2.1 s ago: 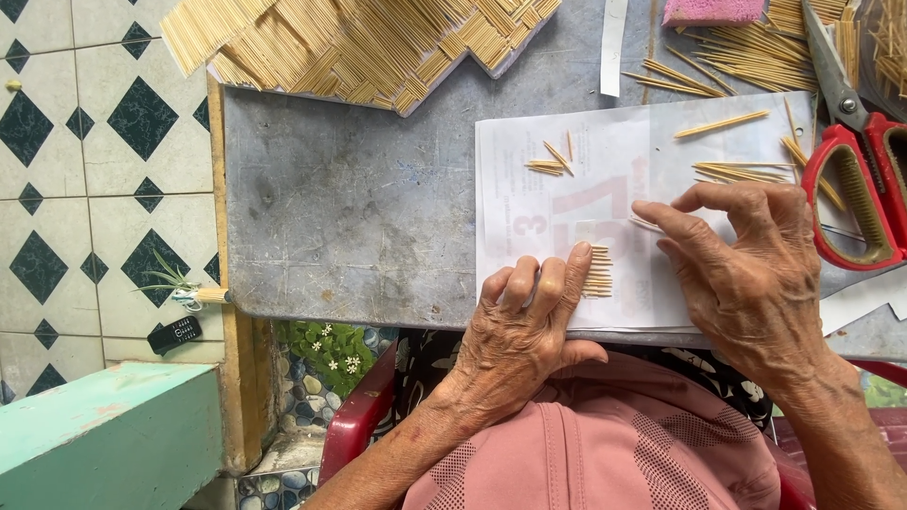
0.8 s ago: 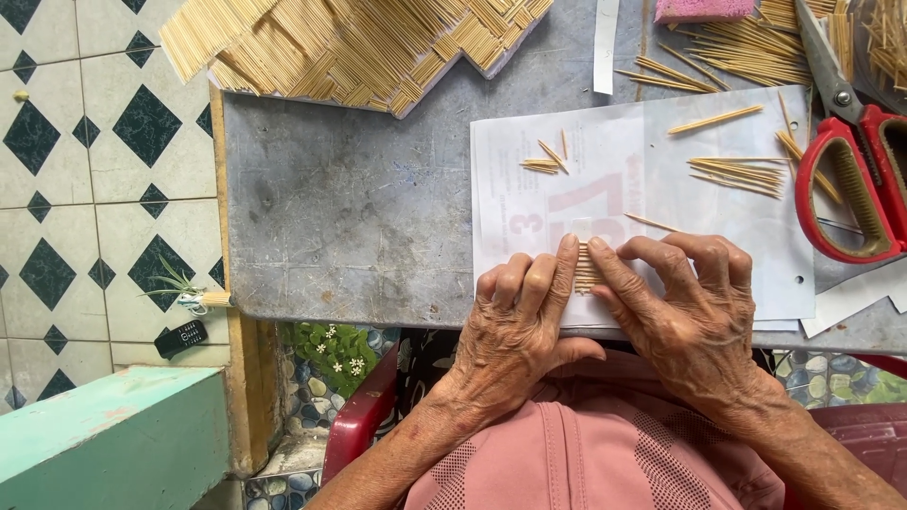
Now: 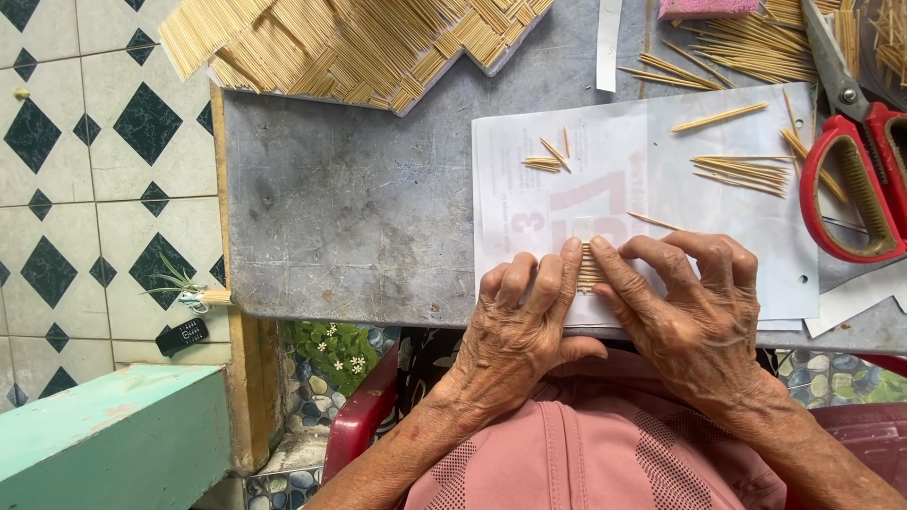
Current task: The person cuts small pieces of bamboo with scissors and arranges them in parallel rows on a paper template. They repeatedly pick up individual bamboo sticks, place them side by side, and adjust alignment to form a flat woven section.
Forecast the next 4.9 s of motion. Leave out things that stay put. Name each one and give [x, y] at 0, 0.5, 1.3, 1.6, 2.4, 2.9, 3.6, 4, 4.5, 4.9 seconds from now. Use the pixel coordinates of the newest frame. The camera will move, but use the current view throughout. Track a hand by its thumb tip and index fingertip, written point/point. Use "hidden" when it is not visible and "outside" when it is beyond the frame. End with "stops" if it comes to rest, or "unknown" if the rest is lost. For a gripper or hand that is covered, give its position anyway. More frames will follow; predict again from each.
right hand: [599, 281]/[599, 242] [599, 277]/[597, 243] [628, 256]/[615, 232] [623, 198]/[625, 196] [539, 150]/[555, 155] [543, 161]/[563, 151] [565, 151]/[552, 116] [612, 218]/[617, 213] [622, 228]/[629, 227] [642, 208]/[653, 213]

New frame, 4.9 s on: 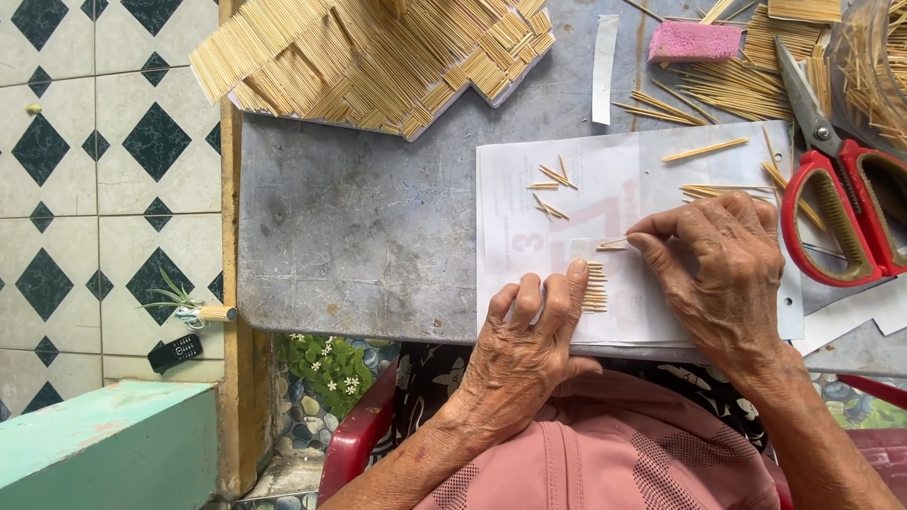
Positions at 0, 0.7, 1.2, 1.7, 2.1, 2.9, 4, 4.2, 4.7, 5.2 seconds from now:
short bamboo piece: [614, 241] [595, 259] stops
right hand: [634, 231]/[644, 236] [607, 250]/[621, 254] [600, 257]/[617, 256] [605, 255]/[613, 252] [604, 261]/[607, 252] [596, 253]/[617, 253] [615, 252]/[607, 248] [627, 254]/[619, 259] stops

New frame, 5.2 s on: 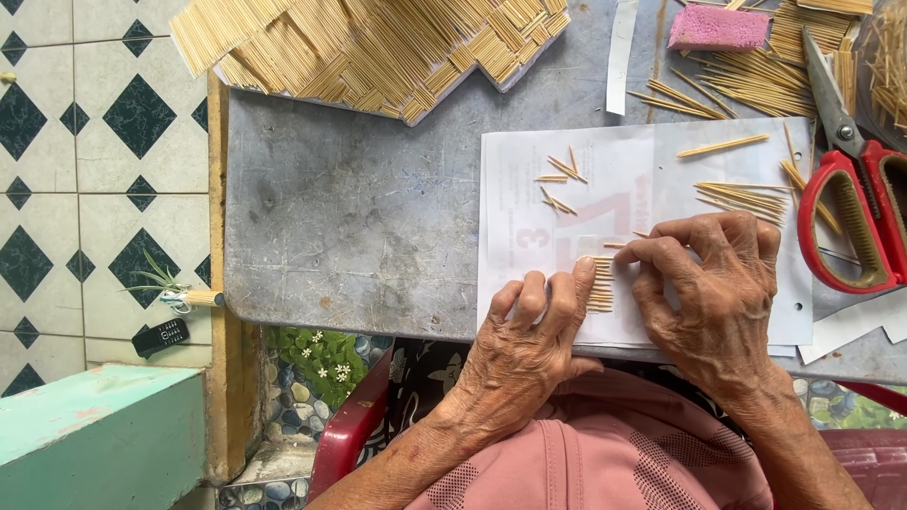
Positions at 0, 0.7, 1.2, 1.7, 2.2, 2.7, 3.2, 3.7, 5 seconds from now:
right hand: [637, 247]/[628, 256] [629, 248]/[632, 241] [658, 246]/[628, 254] [656, 244]/[620, 257] [656, 247]/[620, 260] [648, 252]/[621, 258] [646, 249]/[621, 262] [617, 259]/[625, 250] [607, 251]/[616, 252]

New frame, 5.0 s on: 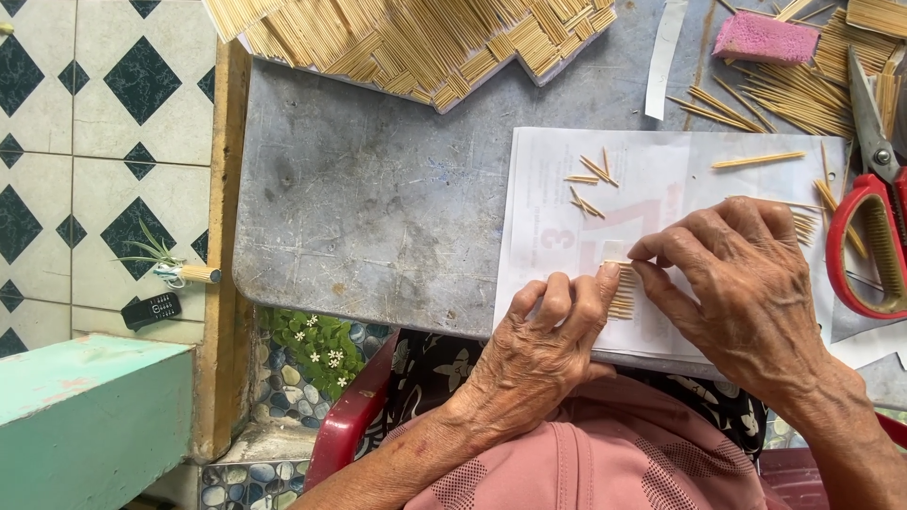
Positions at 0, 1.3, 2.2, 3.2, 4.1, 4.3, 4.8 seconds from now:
right hand: [636, 256]/[646, 258] [647, 301]/[642, 266] [639, 313]/[646, 262] [638, 310]/[639, 266] [634, 305]/[632, 265] [634, 307]/[630, 266] [657, 252]/[666, 250]

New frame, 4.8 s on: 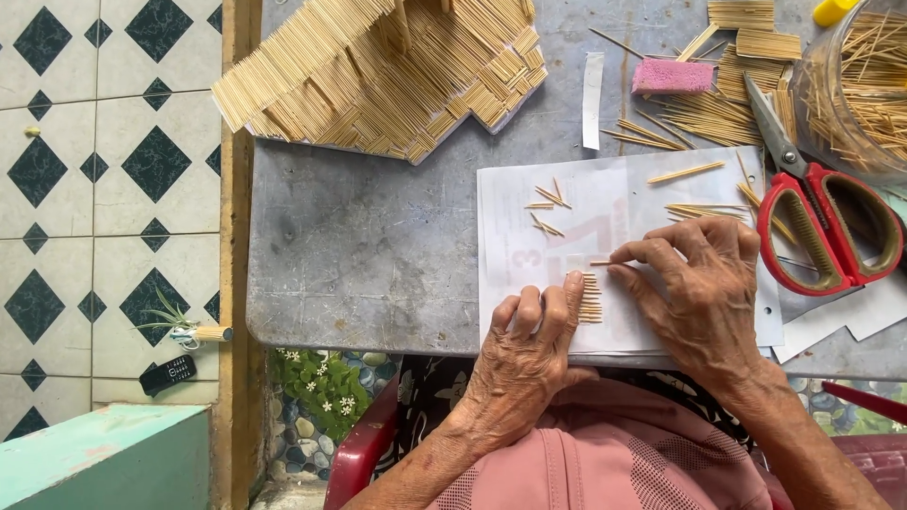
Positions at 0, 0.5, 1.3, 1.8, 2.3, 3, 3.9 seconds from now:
short bamboo piece: [602, 264] [589, 264] [574, 271] [573, 269] [573, 269] [573, 269] hidden
left hand: [595, 376]/[577, 280] [594, 376]/[575, 279] [592, 377]/[575, 279] [591, 377]/[575, 277] [594, 373]/[575, 279] [598, 350]/[574, 278] [609, 352]/[576, 276]
right hand: [613, 262]/[620, 260] [600, 261]/[618, 256] [595, 257]/[607, 260] [599, 255]/[611, 254] [582, 351]/[587, 270] [571, 358]/[584, 271] [574, 356]/[587, 269]

